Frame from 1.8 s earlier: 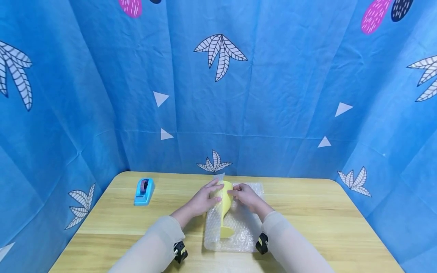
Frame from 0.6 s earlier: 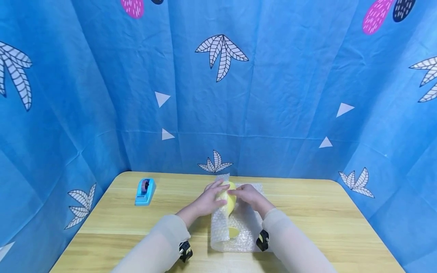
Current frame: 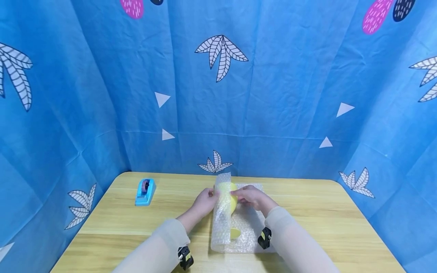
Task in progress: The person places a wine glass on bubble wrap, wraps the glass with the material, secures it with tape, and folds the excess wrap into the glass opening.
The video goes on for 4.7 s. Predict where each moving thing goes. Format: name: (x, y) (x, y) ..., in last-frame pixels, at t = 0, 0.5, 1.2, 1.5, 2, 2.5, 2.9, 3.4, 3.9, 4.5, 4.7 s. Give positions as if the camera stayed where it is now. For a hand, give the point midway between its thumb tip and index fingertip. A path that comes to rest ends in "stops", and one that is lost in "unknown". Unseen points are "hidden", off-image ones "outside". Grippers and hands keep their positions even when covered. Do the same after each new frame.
right hand: (228, 197) (231, 197) (231, 198) (232, 199) (234, 200) (236, 198) (239, 198) (241, 199) (240, 200) (241, 197) (240, 194)

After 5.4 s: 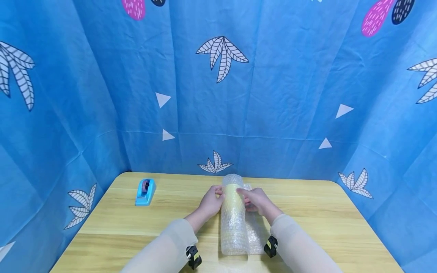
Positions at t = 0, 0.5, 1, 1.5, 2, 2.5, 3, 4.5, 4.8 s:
left hand: (220, 192) (221, 192) (224, 192) (226, 191) (224, 191) (226, 193) (221, 195) (223, 194) (226, 198)

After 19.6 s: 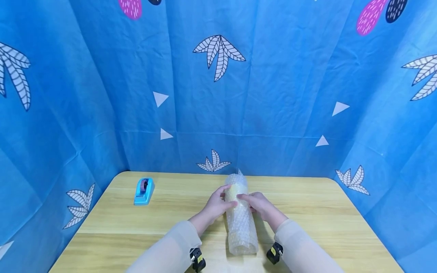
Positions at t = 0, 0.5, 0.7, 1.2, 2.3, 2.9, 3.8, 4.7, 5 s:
left hand: (231, 194) (231, 196) (229, 197) (216, 206) (151, 190) (133, 195) (135, 191) (136, 192) (140, 199)

